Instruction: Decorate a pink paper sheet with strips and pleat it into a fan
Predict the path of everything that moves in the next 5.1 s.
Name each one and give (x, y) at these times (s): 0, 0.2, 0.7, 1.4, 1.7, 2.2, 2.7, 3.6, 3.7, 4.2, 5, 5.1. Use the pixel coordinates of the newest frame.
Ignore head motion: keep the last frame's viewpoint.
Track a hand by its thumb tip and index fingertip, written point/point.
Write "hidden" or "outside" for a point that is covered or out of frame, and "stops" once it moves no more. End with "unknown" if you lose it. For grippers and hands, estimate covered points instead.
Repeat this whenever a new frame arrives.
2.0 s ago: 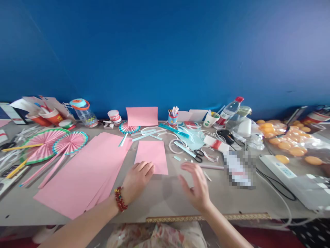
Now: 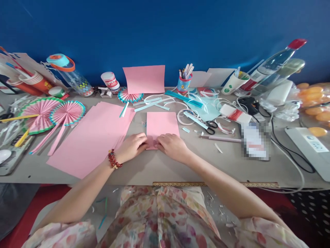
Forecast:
left hand: (150, 144)/(146, 147) (149, 144)/(146, 146) (150, 143)/(147, 145) (149, 143)/(146, 145) (149, 144)/(145, 145) (149, 144)/(146, 145) (152, 156)/(157, 148) (153, 160)/(158, 149) (153, 159)/(158, 149) (153, 160)/(158, 149) (169, 171)/(170, 148) (169, 171)/(170, 148)
right hand: (156, 144)/(160, 145) (155, 145)/(160, 144) (156, 145)/(160, 144) (156, 145)/(160, 145) (156, 144)/(160, 144) (156, 144)/(160, 144) (157, 145)/(160, 144) (167, 145)/(170, 143) (166, 145)/(170, 144) (167, 145)/(169, 144) (177, 144)/(181, 147) (177, 144)/(181, 146)

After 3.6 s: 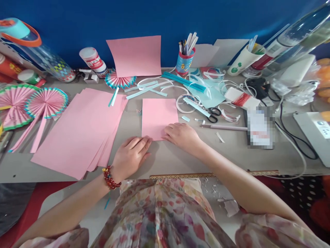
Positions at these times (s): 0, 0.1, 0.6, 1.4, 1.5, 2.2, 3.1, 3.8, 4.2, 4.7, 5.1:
left hand: (149, 153)/(154, 141) (149, 153)/(154, 141) (149, 153)/(154, 141) (166, 164)/(167, 140) (166, 164)/(167, 140) (166, 163)/(166, 140) (168, 165)/(166, 138) (154, 168)/(152, 139) (138, 151)/(140, 139) (156, 144)/(164, 137) (155, 136)/(161, 132)
right hand: (164, 136)/(168, 134) (163, 136)/(168, 134) (164, 136)/(166, 135) (175, 135)/(180, 137) (175, 135)/(180, 137) (175, 137)/(179, 136) (175, 159)/(172, 136) (175, 159)/(172, 136) (167, 141)/(165, 142) (163, 151)/(158, 145) (174, 149)/(171, 138)

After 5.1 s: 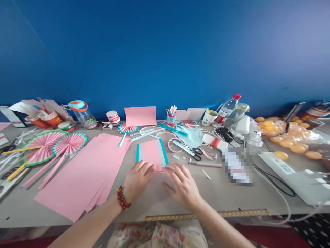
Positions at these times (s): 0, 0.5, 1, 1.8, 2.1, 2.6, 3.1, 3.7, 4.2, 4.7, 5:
pink paper sheet with teal and pale blue strips: (152, 155) (156, 161) stops
left hand: (152, 171)/(156, 167) (147, 179)/(147, 180) (143, 182)/(145, 183) (144, 176)/(144, 179) stops
right hand: (166, 181)/(163, 171) (169, 179)/(168, 180) (165, 182)/(164, 182) (149, 177)/(152, 176) (149, 176)/(152, 177) (150, 175)/(152, 176) (149, 175)/(151, 176) (153, 175)/(154, 176) (157, 174)/(160, 177) stops

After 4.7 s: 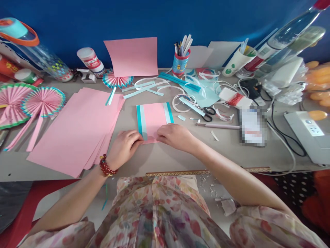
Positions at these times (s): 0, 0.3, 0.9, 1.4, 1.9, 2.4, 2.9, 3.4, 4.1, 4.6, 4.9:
left hand: (142, 140)/(142, 143) (142, 140)/(142, 143) (142, 141)/(142, 143) (145, 146)/(155, 143) (148, 147)/(159, 141) (146, 146)/(161, 140) (147, 147)/(161, 141) (147, 146)/(159, 140) (147, 147)/(161, 140) (147, 147)/(161, 140) (147, 147)/(158, 141)
right hand: (158, 137)/(161, 139) (158, 138)/(161, 139) (157, 138)/(159, 138) (156, 138)/(160, 138) (172, 136)/(177, 138) (174, 135)/(177, 138) (174, 135)/(176, 139) (171, 137)/(175, 136) (178, 139)/(174, 136) (176, 136)/(174, 136) (179, 146)/(172, 139)

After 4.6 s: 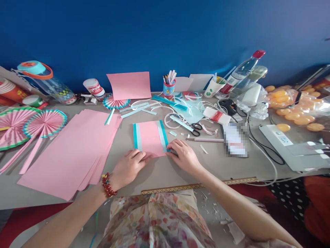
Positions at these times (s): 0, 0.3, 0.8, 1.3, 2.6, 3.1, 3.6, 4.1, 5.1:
left hand: (142, 162)/(155, 155) (142, 162)/(152, 156) (140, 184)/(144, 163) (138, 188)/(142, 165) (143, 157)/(149, 153) (140, 162)/(141, 163) (140, 155)/(138, 157) (140, 154)/(140, 155) (138, 153)/(136, 155)
right hand: (168, 151)/(167, 150) (172, 160)/(166, 154) (172, 163)/(166, 154) (161, 161)/(155, 153) (171, 161)/(166, 152) (159, 162)/(159, 161) (153, 154)/(155, 155) (147, 155)/(151, 153) (147, 151)/(150, 154)

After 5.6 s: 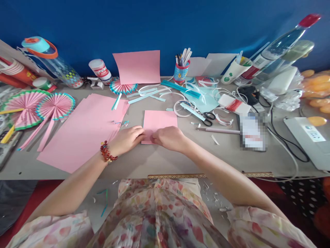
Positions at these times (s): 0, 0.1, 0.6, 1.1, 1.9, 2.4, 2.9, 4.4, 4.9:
left hand: (146, 137)/(144, 139) (146, 139)/(144, 141) (144, 138)/(141, 140) (144, 139)/(141, 141) (143, 140)/(141, 141) (145, 146)/(151, 145) (149, 147)/(159, 143) (147, 148)/(158, 145) (148, 149)/(157, 145)
right hand: (154, 139)/(155, 141) (154, 139)/(156, 141) (154, 139)/(156, 141) (155, 139)/(156, 142) (155, 140)/(157, 141) (156, 141)/(158, 141) (168, 138)/(171, 142) (166, 141)/(170, 141) (167, 142)/(171, 142)

